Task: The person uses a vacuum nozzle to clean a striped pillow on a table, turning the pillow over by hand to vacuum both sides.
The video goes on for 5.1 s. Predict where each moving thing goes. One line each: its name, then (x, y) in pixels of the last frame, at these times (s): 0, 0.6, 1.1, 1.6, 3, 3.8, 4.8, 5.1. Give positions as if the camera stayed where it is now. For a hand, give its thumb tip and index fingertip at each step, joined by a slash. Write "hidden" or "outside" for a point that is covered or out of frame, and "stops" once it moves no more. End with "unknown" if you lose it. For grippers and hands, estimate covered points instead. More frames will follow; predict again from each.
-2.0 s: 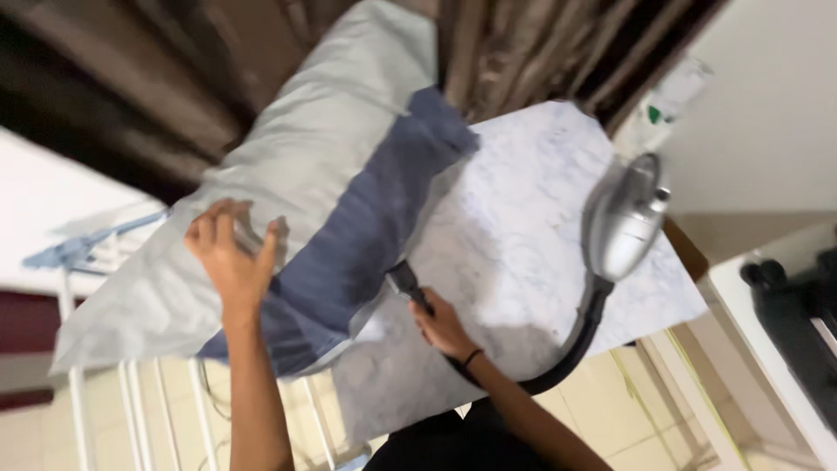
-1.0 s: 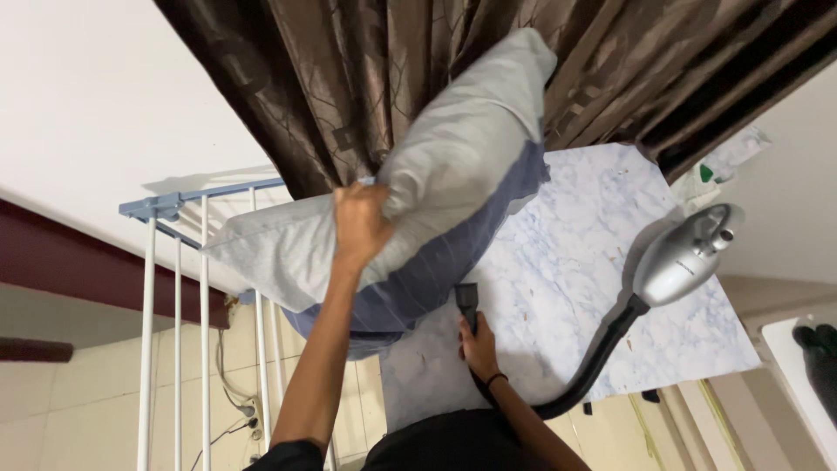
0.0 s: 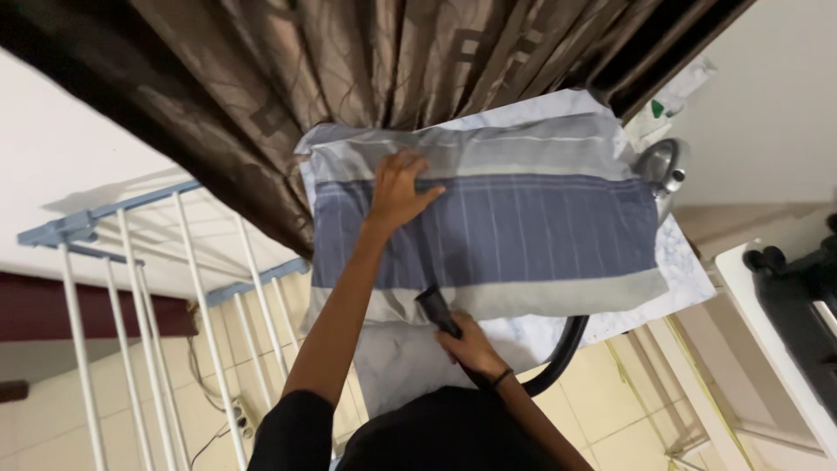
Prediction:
blue and gray striped pillow: (477, 216) (460, 207) (402, 145) (381, 170) stops
black vacuum nozzle with hose: (437, 311) (486, 274) (462, 255) (443, 290) (434, 246) (429, 269) (402, 265) (388, 229)
left hand: (441, 190)/(426, 163) (441, 190)/(425, 173) (384, 199)/(379, 187) (374, 284)/(380, 260) (395, 257)/(396, 225) (412, 337)/(399, 310) (363, 261)/(351, 212) (355, 264)/(336, 216)
right hand: (437, 336)/(440, 333) (474, 299)/(475, 293) (455, 275)/(458, 279) (450, 325)/(452, 302) (440, 278)/(434, 279) (431, 292)/(438, 303) (408, 293)/(415, 293) (394, 260)/(402, 259)

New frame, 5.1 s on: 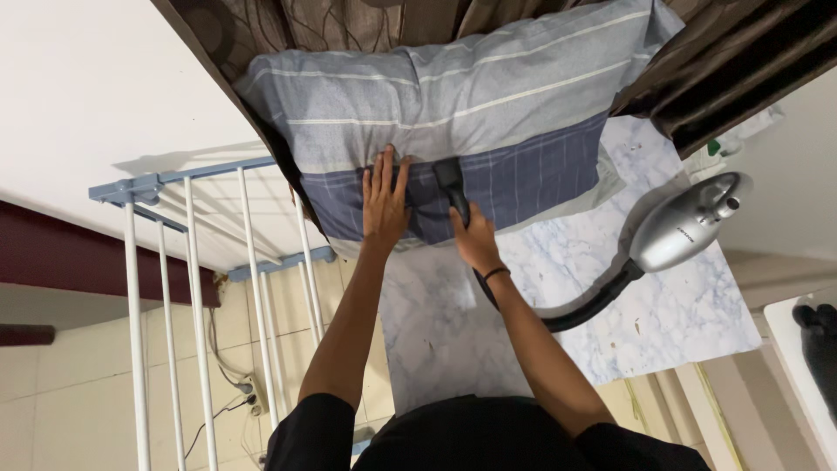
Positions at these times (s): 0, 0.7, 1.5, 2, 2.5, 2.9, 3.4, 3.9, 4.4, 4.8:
black vacuum nozzle with hose: (451, 181) (473, 190) (477, 192) (480, 231) (486, 238) (499, 161) (497, 216) (517, 220) (537, 162) (538, 170)
left hand: (412, 209)/(407, 156) (401, 204)/(422, 162) (393, 204)/(421, 163) (399, 206)/(422, 162) (397, 206)/(421, 162) (397, 205)/(420, 162) (417, 221)/(414, 170) (487, 229)/(496, 190) stops
right hand: (452, 211)/(457, 214) (474, 221)/(480, 224) (478, 223)/(482, 230) (482, 257)/(486, 261) (486, 261)/(490, 267) (496, 193)/(501, 200) (496, 245)/(499, 253) (514, 245)/(517, 253) (537, 192)/(540, 205) (541, 200)/(545, 206)

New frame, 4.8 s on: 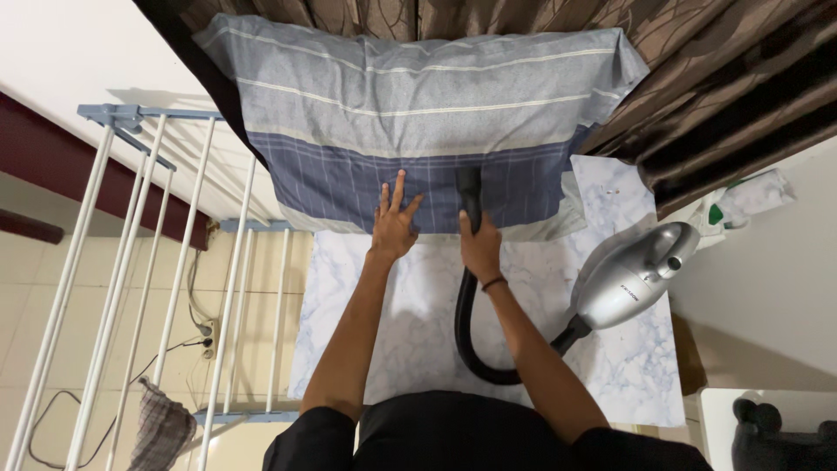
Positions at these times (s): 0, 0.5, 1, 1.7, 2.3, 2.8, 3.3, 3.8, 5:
black vacuum nozzle with hose: (468, 186) (475, 216) (464, 237) (489, 176) (500, 201) (489, 223) (482, 215) (463, 186) (483, 156)
left hand: (416, 233)/(423, 194) (412, 252)/(415, 220) (416, 301)/(411, 272) (421, 307)/(407, 273) (414, 314)/(407, 284) (412, 314)/(405, 284) (408, 257)/(408, 245) (453, 199)/(448, 189) (447, 172)/(431, 112)
right hand: (463, 216)/(469, 223) (469, 241)/(471, 247) (458, 258)/(462, 265) (480, 207)/(488, 216) (491, 226)/(493, 234) (481, 243)/(485, 255) (470, 235)/(473, 250) (454, 216)/(455, 224) (478, 183)/(481, 194)

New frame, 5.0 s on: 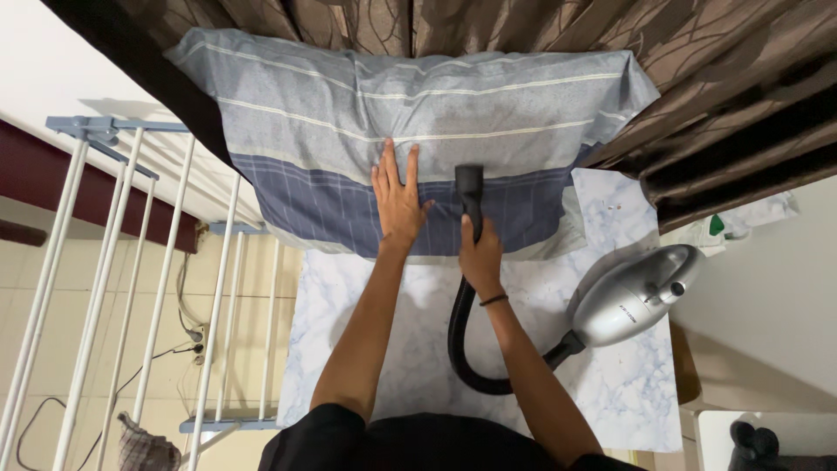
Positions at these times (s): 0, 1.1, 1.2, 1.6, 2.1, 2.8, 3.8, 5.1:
black vacuum nozzle with hose: (469, 187) (426, 175) (425, 191) (395, 154) (386, 174) (411, 179) (484, 152) (470, 174)
left hand: (433, 201)/(414, 143) (385, 190)/(331, 120) (383, 189)/(329, 119) (378, 188)/(334, 122) (375, 189)/(334, 123) (373, 187)/(332, 123) stops
right hand: (463, 215)/(467, 225) (417, 202)/(426, 210) (413, 218)/(420, 228) (386, 187)/(395, 195) (374, 202)/(390, 207) (395, 197)/(393, 218) (479, 169)/(462, 187) (467, 199)/(449, 217)

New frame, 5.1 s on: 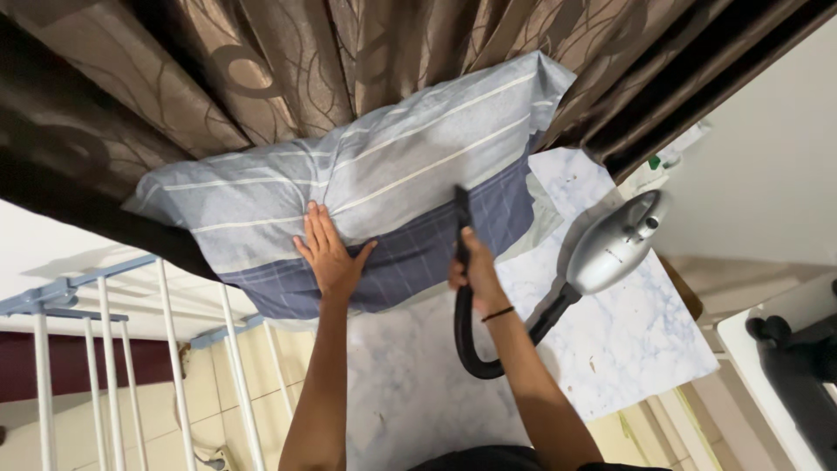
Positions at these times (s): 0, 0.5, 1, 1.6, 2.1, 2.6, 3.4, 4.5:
black vacuum nozzle with hose: (462, 205) (453, 171) (486, 132) (501, 150) (423, 163) (459, 124) (529, 82) (484, 85)
left hand: (376, 242)/(318, 208) (375, 241)/(319, 208) (376, 237)/(324, 204) (406, 200)/(375, 137) (408, 191)/(367, 133) (408, 192)/(366, 135) (407, 194)/(367, 138) (406, 199)/(362, 141)
right hand: (467, 229)/(457, 249) (460, 190)/(451, 212) (489, 150)/(475, 171) (485, 186)/(505, 171) (422, 198)/(436, 167) (446, 160)/(469, 132) (515, 114)/(543, 90) (469, 122)/(495, 92)

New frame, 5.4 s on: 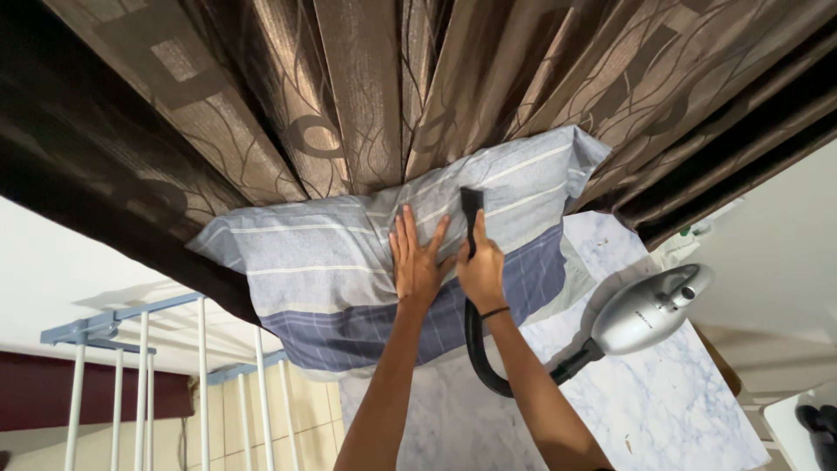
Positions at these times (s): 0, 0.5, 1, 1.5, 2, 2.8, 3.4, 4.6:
black vacuum nozzle with hose: (471, 205) (502, 166) (518, 188) (559, 160) (462, 239) (467, 194) (468, 266) (479, 269)
left hand: (453, 259)/(446, 215) (452, 263)/(447, 218) (452, 264)/(444, 220) (451, 269)/(442, 228) (440, 284)/(430, 249) (433, 304)/(435, 275) (437, 283)/(415, 230) (433, 293)/(406, 227)
right hand: (465, 243)/(482, 208) (490, 202)/(512, 172) (501, 224)/(527, 195) (539, 191)/(567, 165) (464, 280)/(469, 247) (464, 231)/(476, 195) (459, 300)/(480, 270) (471, 301)/(493, 274)

